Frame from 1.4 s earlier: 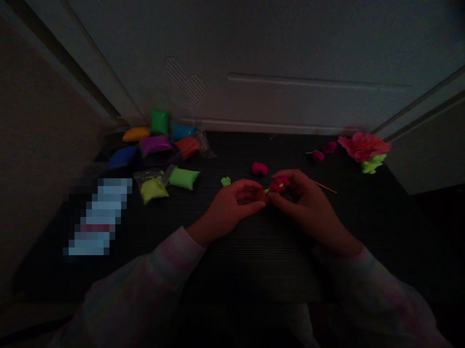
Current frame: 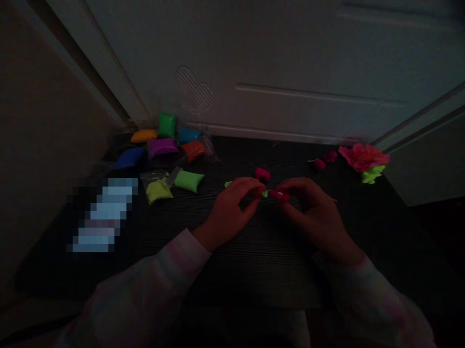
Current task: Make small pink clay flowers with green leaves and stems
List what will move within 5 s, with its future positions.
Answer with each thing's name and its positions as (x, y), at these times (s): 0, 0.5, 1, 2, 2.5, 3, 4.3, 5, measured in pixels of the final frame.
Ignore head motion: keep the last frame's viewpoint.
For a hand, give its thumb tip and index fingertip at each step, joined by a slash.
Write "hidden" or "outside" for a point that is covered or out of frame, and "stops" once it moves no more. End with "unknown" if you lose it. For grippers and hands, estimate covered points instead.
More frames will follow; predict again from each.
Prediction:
left hand: (258, 200)/(266, 188) (257, 200)/(268, 189) (257, 200)/(265, 188) (270, 204)/(268, 198) (269, 204)/(269, 202) (272, 216)/(270, 204) (273, 215)/(275, 208) (265, 209)/(269, 198)
right hand: (280, 203)/(278, 191) (281, 204)/(277, 196) (282, 205)/(280, 197) (275, 200)/(273, 187) (273, 197)/(271, 188) (275, 196)/(277, 188) (269, 198)/(269, 191) (269, 205)/(268, 191)

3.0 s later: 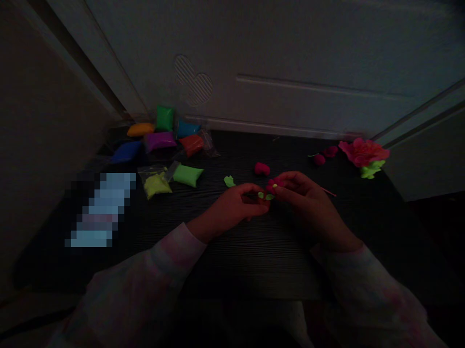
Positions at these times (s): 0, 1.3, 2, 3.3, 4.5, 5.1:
left hand: (272, 210)/(270, 199) (273, 209)/(275, 202) (265, 203)/(269, 193) (260, 199)/(268, 189) stops
right hand: (275, 189)/(277, 181) (269, 192)/(269, 185) (269, 199)/(268, 185) (273, 201)/(269, 195) (272, 199)/(266, 196) (269, 202)/(264, 190)

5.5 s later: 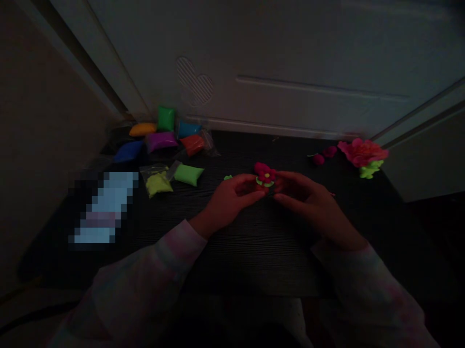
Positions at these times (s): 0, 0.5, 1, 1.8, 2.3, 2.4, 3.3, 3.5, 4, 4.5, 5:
right hand: (275, 198)/(273, 174) (272, 193)/(267, 179) (268, 194)/(268, 185) (268, 195)/(267, 182) (267, 193)/(267, 181) (267, 193)/(267, 181) (268, 195)/(266, 178) (273, 195)/(271, 173) (273, 193)/(273, 175) (270, 194)/(270, 181) (270, 190)/(267, 185)

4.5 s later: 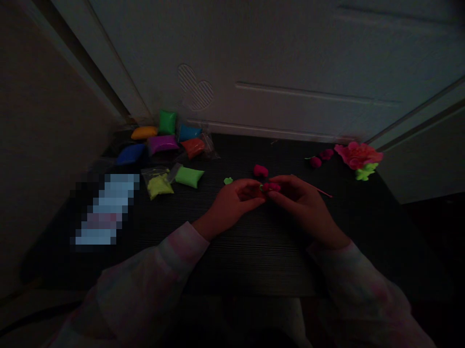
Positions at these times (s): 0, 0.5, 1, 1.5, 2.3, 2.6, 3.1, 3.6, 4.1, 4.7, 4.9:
left hand: (265, 203)/(263, 188) (264, 203)/(264, 187) (265, 203)/(263, 188) (257, 194)/(264, 184) (257, 196)/(267, 186) (257, 197)/(266, 186) (259, 197)/(266, 186) (263, 207)/(264, 192) (264, 207)/(265, 196) (266, 203)/(265, 191) (266, 201)/(264, 189)
right hand: (268, 196)/(268, 183) (269, 192)/(265, 187) (268, 192)/(265, 188) (268, 201)/(271, 173) (273, 201)/(267, 194) (274, 201)/(267, 196) (273, 199)/(266, 193) (268, 198)/(267, 194) (267, 198)/(268, 198) (272, 196)/(266, 187) (272, 193)/(269, 189)

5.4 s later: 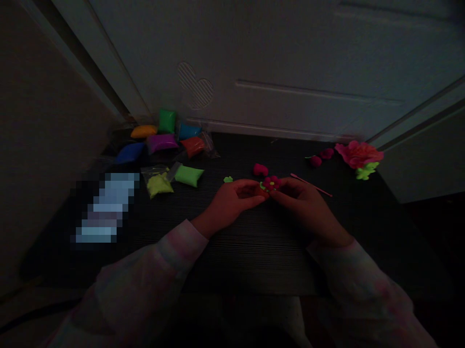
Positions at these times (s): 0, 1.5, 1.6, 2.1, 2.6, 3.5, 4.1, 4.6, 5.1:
small pink clay flower with green leaves and brown pot: (268, 188) (262, 176) (262, 176) (261, 176) (261, 176) (263, 176) (262, 176) (262, 176) (259, 171)
left hand: (266, 201)/(265, 188) (256, 186)/(258, 178) (256, 185)/(257, 176) (257, 186)/(256, 179) (255, 184)/(254, 179) (254, 186)/(257, 177) (255, 186)/(256, 181) (256, 185)/(255, 177) (256, 187)/(247, 174)
right hand: (268, 193)/(266, 187) (264, 188)/(260, 180) (263, 187)/(260, 180) (262, 187)/(260, 182) (262, 186)/(260, 182) (268, 185)/(268, 178) (264, 186)/(263, 181) (263, 186)/(263, 181) (258, 183)/(262, 176)

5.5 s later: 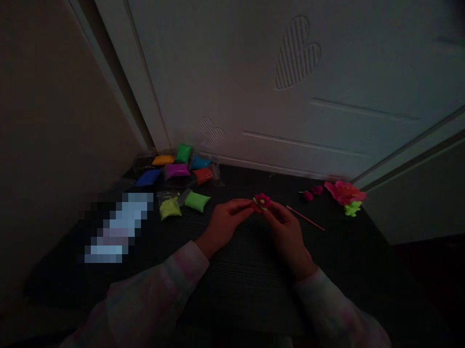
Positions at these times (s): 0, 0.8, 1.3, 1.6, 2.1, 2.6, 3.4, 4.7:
small pink clay flower with green leaves and brown pot: (261, 204) (260, 205) (260, 205) (261, 205) (258, 206) (257, 205) (250, 208) (277, 197)
left hand: (253, 211)/(256, 206) (252, 212)/(255, 208) (252, 213)/(253, 209) (253, 213)/(251, 208) (256, 218)/(251, 200) (253, 212)/(255, 206) (252, 210)/(250, 209) (244, 201)/(248, 200)
right hand: (263, 212)/(262, 202) (261, 213)/(260, 207) (260, 213)/(260, 207) (262, 213)/(261, 206) (263, 213)/(262, 209) (261, 214)/(260, 210) (256, 218)/(257, 213) (278, 207)/(283, 201)

